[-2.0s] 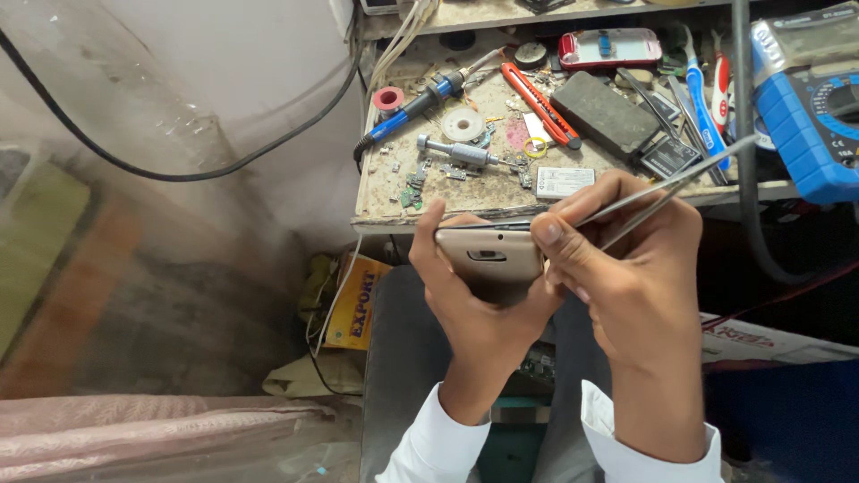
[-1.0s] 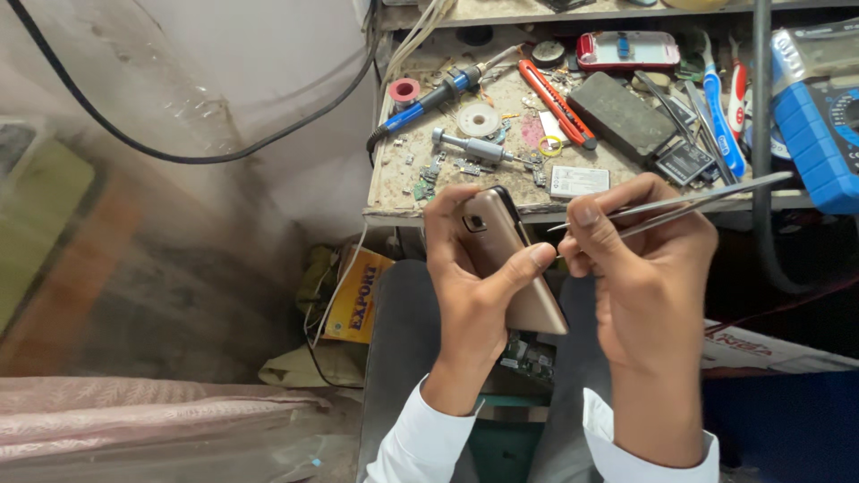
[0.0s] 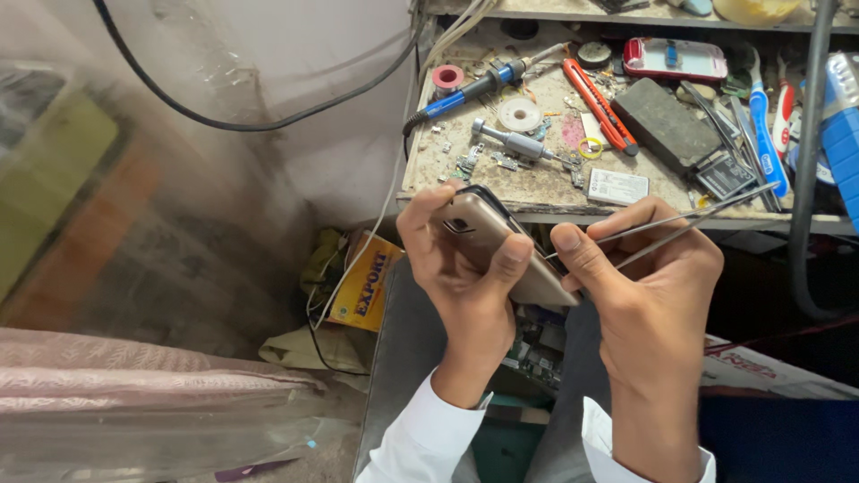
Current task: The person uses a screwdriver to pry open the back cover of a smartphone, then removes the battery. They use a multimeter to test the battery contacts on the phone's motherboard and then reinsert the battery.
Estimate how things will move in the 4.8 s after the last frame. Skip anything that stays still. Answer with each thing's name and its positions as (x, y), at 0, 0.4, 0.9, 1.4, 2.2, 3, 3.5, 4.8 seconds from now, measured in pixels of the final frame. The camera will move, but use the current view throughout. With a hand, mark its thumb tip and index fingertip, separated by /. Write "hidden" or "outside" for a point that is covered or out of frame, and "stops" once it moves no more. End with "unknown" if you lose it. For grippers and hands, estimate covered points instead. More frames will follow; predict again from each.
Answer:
black smartphone body: (515, 243) (505, 233) (528, 249) (527, 266) (492, 238) (497, 244) (488, 245) (494, 292)
gold phone back cover: (507, 251) (500, 243) (520, 257) (520, 281) (489, 253) (489, 256) (478, 259) (487, 309)
metal tweezers: (664, 225) (669, 204) (649, 203) (639, 204) (657, 219) (694, 247) (665, 256) (652, 257)
left hand: (527, 244)/(447, 193) (559, 246)/(474, 216) (558, 246)/(483, 209) (586, 276)/(522, 275) (551, 252)/(454, 235) (520, 230)/(431, 197) (514, 242)/(401, 209) (551, 280)/(459, 312)
right hand: (559, 227)/(591, 243) (570, 226)/(596, 234) (569, 241)/(597, 242) (580, 246)/(600, 246) (576, 266)/(579, 242) (601, 254)/(643, 233) (587, 275)/(624, 252) (581, 267)/(612, 255)

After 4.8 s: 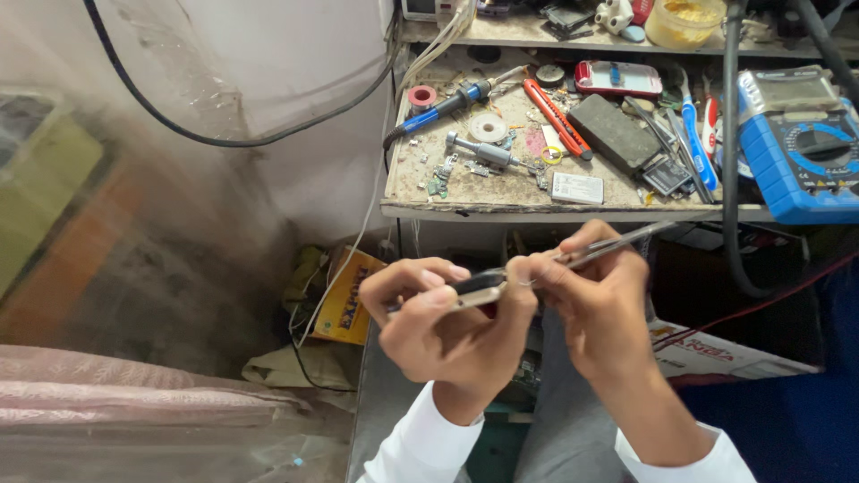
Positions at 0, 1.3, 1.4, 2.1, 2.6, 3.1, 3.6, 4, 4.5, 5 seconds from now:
black smartphone body: (470, 283) (451, 269) (457, 252) (451, 241) (481, 224) (650, 171) (669, 190) (666, 198) (567, 248) (517, 244)
gold phone back cover: (464, 299) (441, 282) (448, 271) (447, 267) (446, 284) (442, 195) (495, 178) (505, 189) (491, 188) (491, 188)
Samsung phone battery: hidden hidden hidden (475, 257) (500, 236) (662, 187) (684, 204) (682, 212) (589, 258) (542, 250)
metal tweezers: (604, 248) (630, 271) (631, 269) (579, 283) (610, 269) (764, 286) (801, 301) (803, 307) (713, 299) (748, 259)
left hand: (518, 266)/(439, 292) (446, 252)/(352, 251) (448, 245)/(359, 228) (437, 242)/(364, 209) (398, 267)/(379, 195) (444, 192)/(376, 168) (474, 199)/(458, 151) (481, 194)/(463, 171) (530, 235)/(569, 167) (466, 231)/(500, 180)
right hand: (545, 261)/(572, 250) (532, 299)/(568, 289) (556, 283)/(568, 274) (530, 264)/(527, 242) (548, 234)/(541, 225) (723, 204)/(706, 210) (754, 223)/(731, 222) (757, 228)/(735, 224) (654, 247)/(635, 241) (732, 247)/(697, 219)

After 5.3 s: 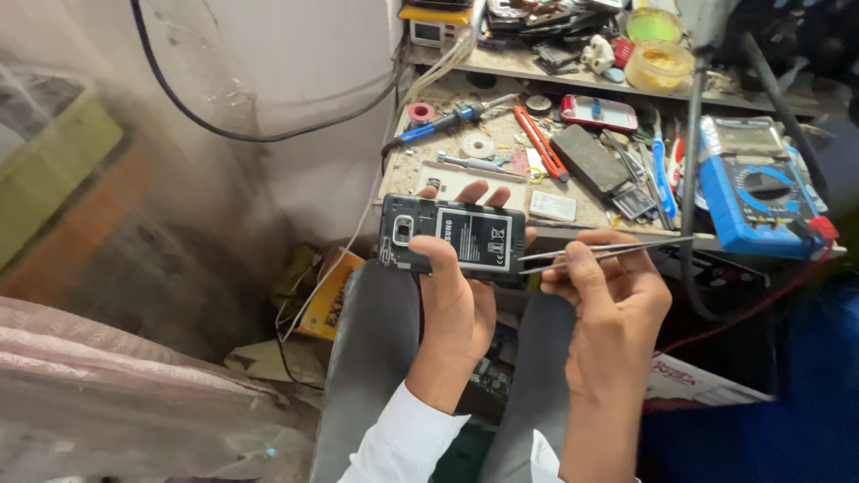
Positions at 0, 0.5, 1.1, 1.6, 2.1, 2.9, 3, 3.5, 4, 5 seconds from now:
black smartphone body: (452, 237) (437, 247) (446, 256) (445, 248) (446, 248) (468, 248) (474, 247) (473, 259) (458, 256) (460, 246)
Samsung phone battery: (474, 239) (463, 243) (472, 252) (478, 250) (473, 246) (491, 260) (495, 262) (578, 195) (543, 195) (545, 194)
metal tweezers: (604, 252) (586, 253) (575, 251) (568, 252) (603, 271) (543, 281) (548, 284) (630, 237) (569, 233) (638, 221)
left hand: (414, 245)/(435, 186) (453, 276)/(421, 198) (481, 288)/(444, 219) (458, 276)/(433, 194) (442, 270)/(425, 199) (442, 259)/(497, 228) (446, 260)/(505, 237) (416, 226)/(514, 233) (398, 220)/(479, 202) (402, 211)/(479, 199)
right hand: (576, 248)/(579, 238) (559, 238)/(559, 244) (563, 237)/(543, 259) (572, 236)/(550, 267) (571, 245)/(555, 231) (487, 287)/(526, 247) (489, 294)/(531, 254) (583, 199)/(606, 190) (550, 207)/(553, 192) (609, 212)/(612, 197)

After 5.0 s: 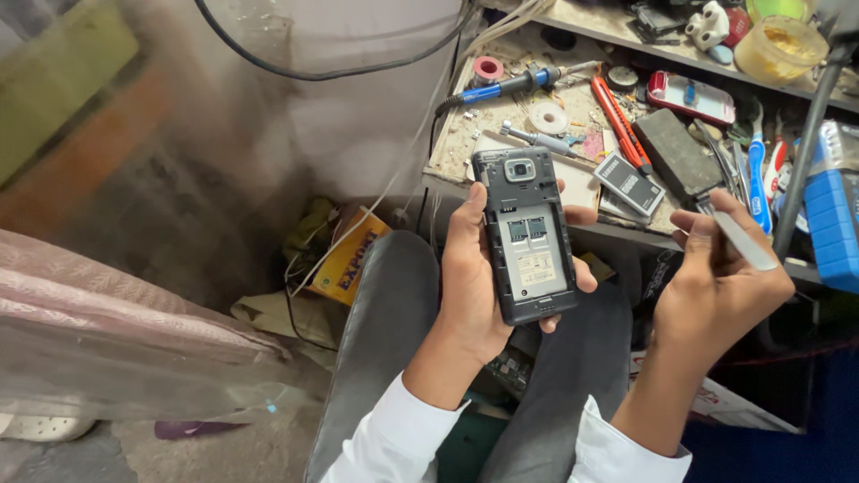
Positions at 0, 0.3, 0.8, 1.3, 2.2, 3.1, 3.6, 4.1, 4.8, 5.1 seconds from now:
black smartphone body: (526, 233) (527, 233) (540, 237) (542, 236) (538, 176) (557, 174) stops
metal tweezers: (735, 233) (771, 242) (768, 230) (777, 200) (634, 141) (616, 171) stops
left hand: (469, 184)/(559, 183) (471, 185)/(559, 184) (483, 187)/(585, 191) (483, 184)/(591, 197) (534, 130)/(528, 127) (544, 234)/(523, 247) (664, 435)/(653, 375) (698, 427)/(692, 426) (726, 430)/(725, 408) (683, 447)/(694, 430)
right hand: (704, 218)/(709, 202) (716, 203)/(714, 197) (706, 203)/(702, 200) (694, 203)/(678, 233) (649, 170)/(665, 171) (786, 375)/(818, 395) (718, 377)/(706, 385) (764, 394)/(740, 402) (722, 404)/(705, 417) (749, 434)/(715, 434)

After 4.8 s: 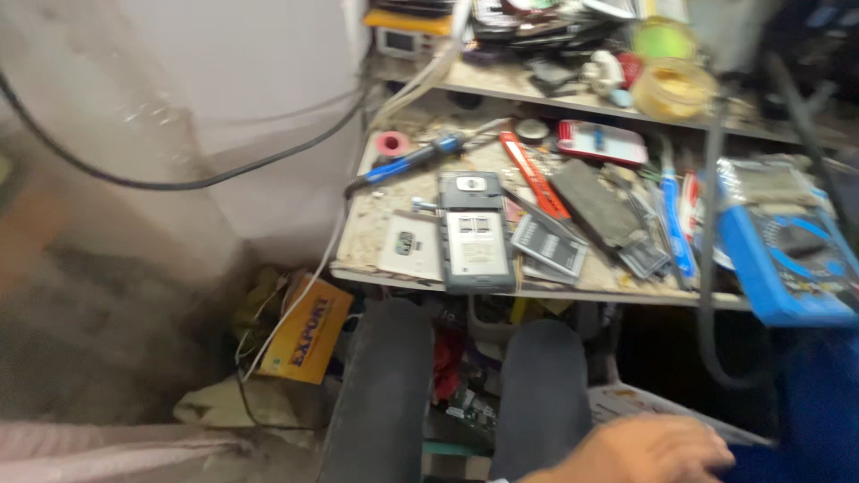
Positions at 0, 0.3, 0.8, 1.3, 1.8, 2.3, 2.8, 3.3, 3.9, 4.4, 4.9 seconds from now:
red multimeter probe: hidden outside (703, 448) (619, 399) (611, 267) (531, 221) (523, 224) stops
black multimeter probe: hidden (685, 470) (680, 445) (503, 476) (360, 244) (389, 226) (399, 230) stops
left hand: (697, 476)/(694, 444) outside/(668, 470) (650, 449)/(688, 439) outside (384, 242)/(394, 210) (424, 221)/(414, 214) (432, 223)/(416, 220) stops
right hand: (698, 405)/(685, 418) (726, 444)/(695, 445) (692, 451)/(705, 445) (641, 396)/(630, 381) (628, 271)/(634, 259) (545, 216)/(551, 213) (531, 212)/(534, 212) (521, 216)/(524, 213) stops

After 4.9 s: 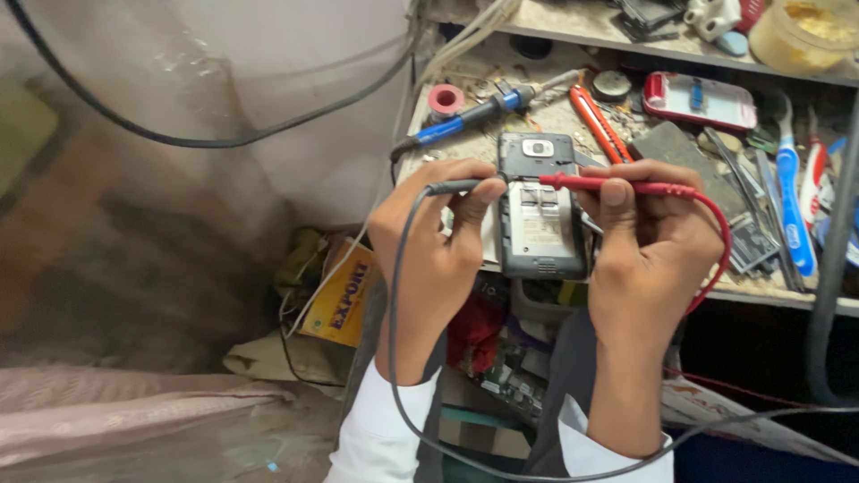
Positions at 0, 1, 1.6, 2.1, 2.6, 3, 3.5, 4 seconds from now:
red multimeter probe: (608, 185) (623, 170) (612, 171) (608, 176) stops
left hand: (501, 176)/(486, 171) (514, 170)/(500, 156) (515, 168)/(499, 162) (507, 173)/(491, 169) stops
right hand: (611, 173)/(615, 172) (634, 161)/(632, 159) (624, 163)/(622, 159) (618, 166)/(615, 164) stops

